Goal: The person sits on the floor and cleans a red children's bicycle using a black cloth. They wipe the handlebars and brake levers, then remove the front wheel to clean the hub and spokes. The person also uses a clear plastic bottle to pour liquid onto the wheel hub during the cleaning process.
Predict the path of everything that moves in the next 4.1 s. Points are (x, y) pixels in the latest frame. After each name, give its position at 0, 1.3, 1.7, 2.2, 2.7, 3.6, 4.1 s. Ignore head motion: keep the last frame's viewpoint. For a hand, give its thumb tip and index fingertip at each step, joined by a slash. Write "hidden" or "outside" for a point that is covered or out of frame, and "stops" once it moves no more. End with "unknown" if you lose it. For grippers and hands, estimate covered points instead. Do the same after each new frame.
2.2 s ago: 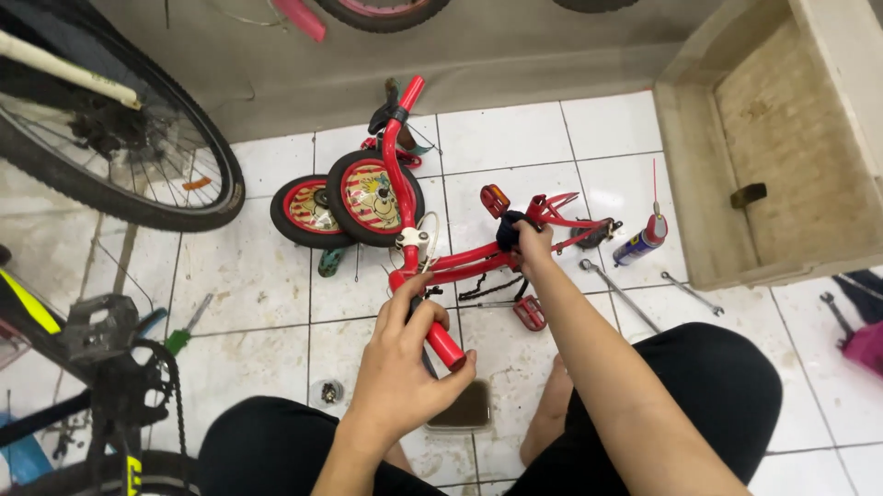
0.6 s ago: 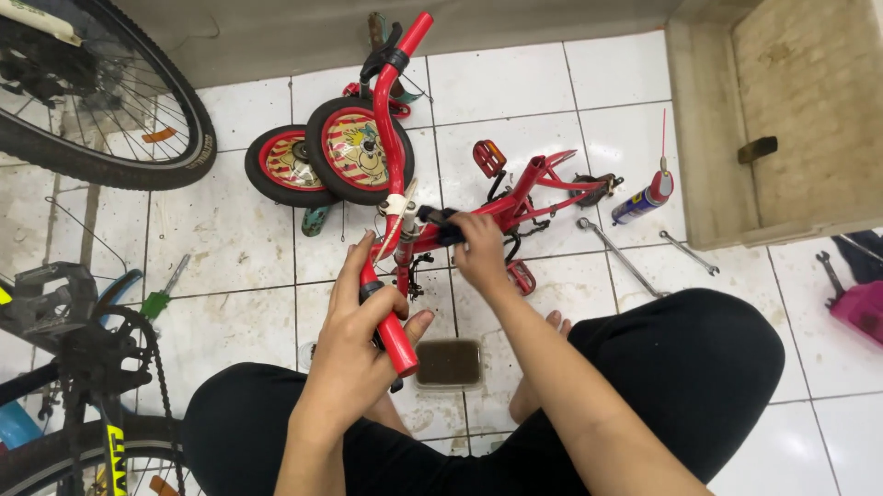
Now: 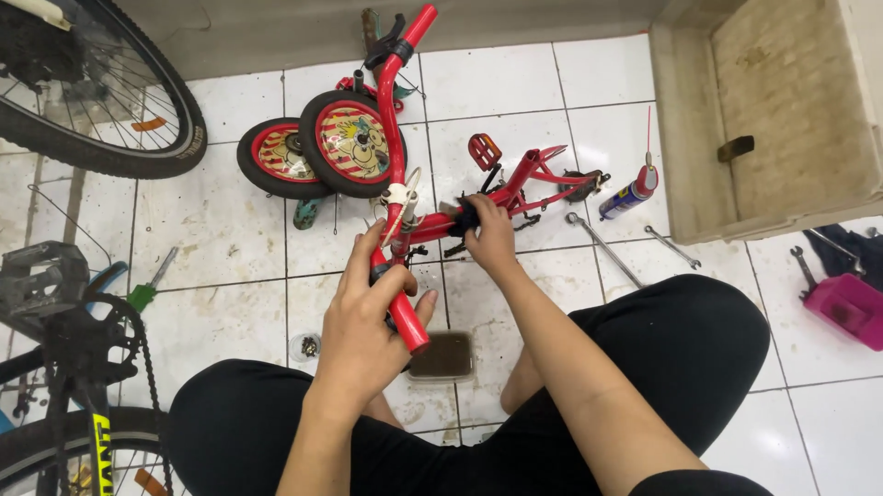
red children's bicycle frame: (448, 225) (468, 214) (466, 205) (456, 210) (454, 210) (481, 170) (496, 138)
black cloth: (464, 218) (519, 196) (516, 191) (513, 197) (501, 201) (521, 164) (535, 172)
left hand: (432, 298)/(410, 300) (443, 290)/(416, 232) (424, 312)/(411, 217) (385, 231)/(381, 213) (412, 259)/(384, 224) (451, 189)/(440, 178) (452, 149)/(445, 138)
right hand: (473, 230)/(466, 197) (521, 201)/(528, 185) (499, 199)/(516, 175) (498, 201)/(513, 180) (494, 178)/(509, 178) (510, 139)/(523, 144) (525, 163)/(516, 156)

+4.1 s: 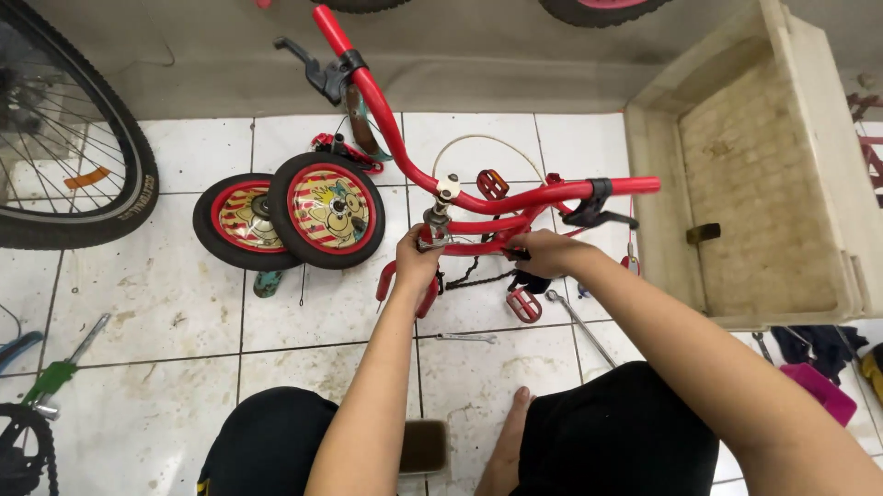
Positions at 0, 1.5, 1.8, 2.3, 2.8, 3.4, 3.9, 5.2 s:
red children's bicycle frame: (490, 234) (488, 195) (481, 199) (486, 196) (484, 197) (481, 192) (477, 183) (495, 173)
black cloth: (528, 273) (540, 275) (532, 275) (516, 260) (524, 276) (495, 246) (503, 254) (519, 213)
left hand: (443, 241)/(436, 228) (441, 182)/(424, 168) (432, 190)/(410, 176) (450, 191)/(414, 177) (430, 224)/(407, 211) (432, 219)/(411, 215) (431, 217)/(411, 213) (464, 209)/(433, 205)
right hand: (519, 265)/(509, 252) (530, 260)/(527, 254) (520, 265)/(517, 260) (507, 253)/(502, 240) (508, 264)/(506, 254) (489, 246)/(482, 220) (491, 244)/(492, 234) (520, 218)/(523, 210)

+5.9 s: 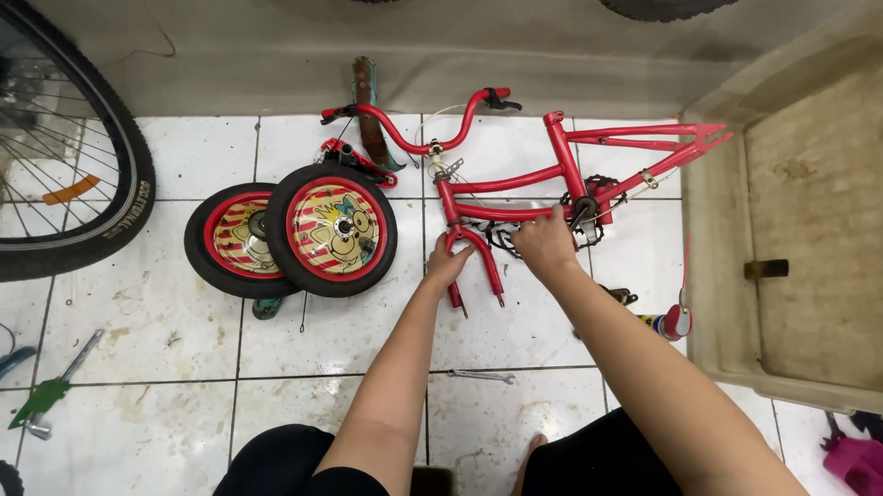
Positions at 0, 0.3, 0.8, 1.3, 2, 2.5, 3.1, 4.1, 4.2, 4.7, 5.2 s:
black cloth: (513, 242) (494, 234) (486, 269) (548, 406) (566, 400) (559, 397) (565, 387) (438, 437) (459, 436) (444, 424) (414, 440)
small red wheel with cartoon cover: (331, 230) (331, 230) (331, 230) (326, 238) (329, 231) (337, 244) (337, 240) (372, 386) (374, 383) (381, 391) (385, 388)
left hand: (474, 244)/(445, 234) (459, 239)/(438, 240) (429, 259)/(408, 252) (305, 291)/(287, 280) (329, 273)/(291, 292) (347, 284)/(320, 274) (329, 292)/(305, 275) (338, 432)/(317, 413) (339, 430)/(310, 409) (353, 435)/(327, 421) (366, 451)/(308, 410)
right hand: (531, 243)/(523, 243) (508, 250)/(501, 248) (505, 277)/(491, 273) (535, 404)/(533, 375) (553, 399)/(555, 374) (547, 395)/(548, 367) (557, 383)/(554, 356) (447, 414)/(456, 406) (459, 418)/(476, 410) (439, 434)/(453, 405) (417, 458)/(414, 424)

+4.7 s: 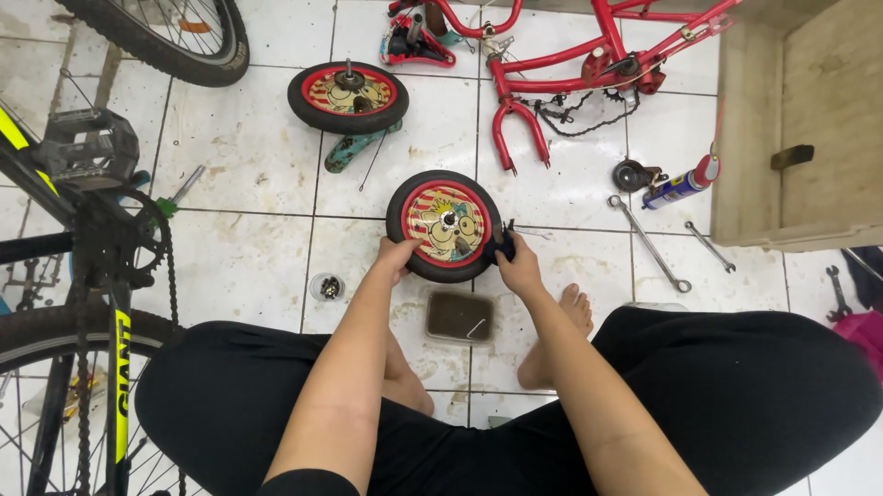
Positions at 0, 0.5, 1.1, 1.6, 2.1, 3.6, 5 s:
black cloth: (501, 245) (475, 254) (476, 254) (487, 228) (494, 213) (478, 224) (458, 259)
left hand: (427, 237)/(401, 237) (435, 257)/(385, 227) (437, 251)/(410, 244) (433, 233)/(401, 240) (429, 226)/(390, 209) (432, 243)/(406, 245) (434, 241)/(414, 244)
right hand: (497, 250)/(509, 232) (477, 267)/(476, 242) (477, 266)/(481, 250) (482, 237)/(491, 221) (490, 220)/(495, 203) (485, 240)/(483, 215) (463, 268)/(452, 254)

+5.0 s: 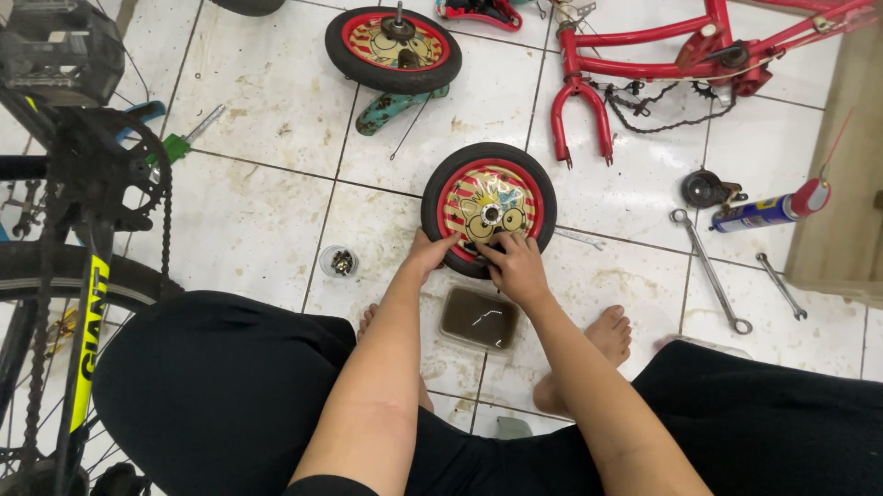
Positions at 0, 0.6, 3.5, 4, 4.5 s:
black cloth: (486, 251) (485, 243) (503, 219) (528, 207) (513, 203)
right hand: (489, 262)/(480, 245) (491, 256)/(483, 238) (506, 232)/(510, 214) (523, 221)/(525, 203) (517, 224)/(511, 199)

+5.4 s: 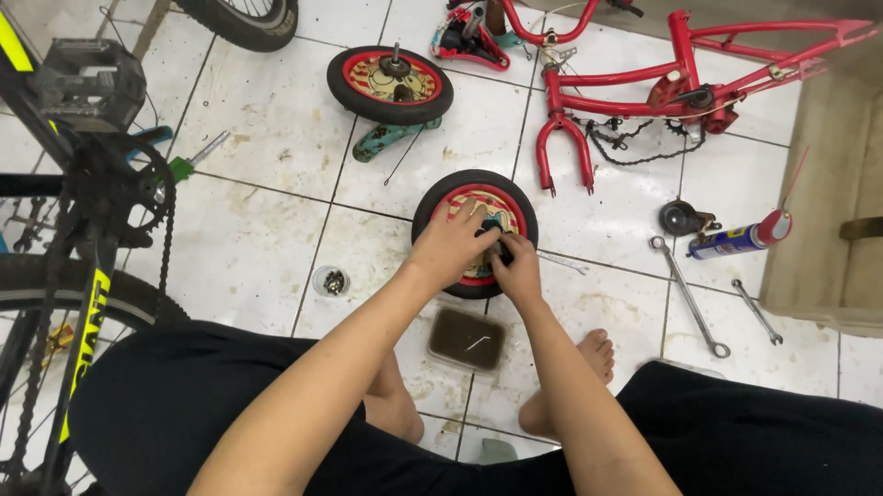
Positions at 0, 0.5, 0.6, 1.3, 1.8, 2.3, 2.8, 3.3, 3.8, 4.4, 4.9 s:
black cloth: (493, 238) (510, 235) (519, 222) (489, 201) (497, 202) (492, 191) (498, 198) (507, 256) (489, 278) (547, 248) (547, 248)
small red wheel with cartoon cover: (475, 233) (475, 239) (474, 231) (475, 237) (474, 239) (478, 233) (468, 238) (471, 237) (483, 242) (486, 241) (494, 240)
black cloth: hidden hidden hidden hidden hidden hidden (712, 297) (712, 297) (712, 297) (721, 277) (696, 263)
left hand: (467, 259)/(495, 227) (446, 244)/(411, 213) (447, 249)/(420, 222) (448, 250)/(424, 225) (447, 244)/(425, 222) (448, 242)/(420, 207) (438, 251)/(411, 209) (440, 243)/(419, 221) (448, 246)/(425, 226) (492, 246)/(447, 198) (498, 241)/(448, 201)
right hand: (495, 251)/(497, 234) (507, 249)/(509, 228) (512, 243)/(516, 224) (487, 231)/(485, 209) (479, 227)/(485, 207) (478, 224)/(479, 196) (504, 232)/(494, 209) (496, 276)/(503, 253) (492, 280)/(484, 257) (674, 296)/(682, 292) (668, 279)/(683, 278)

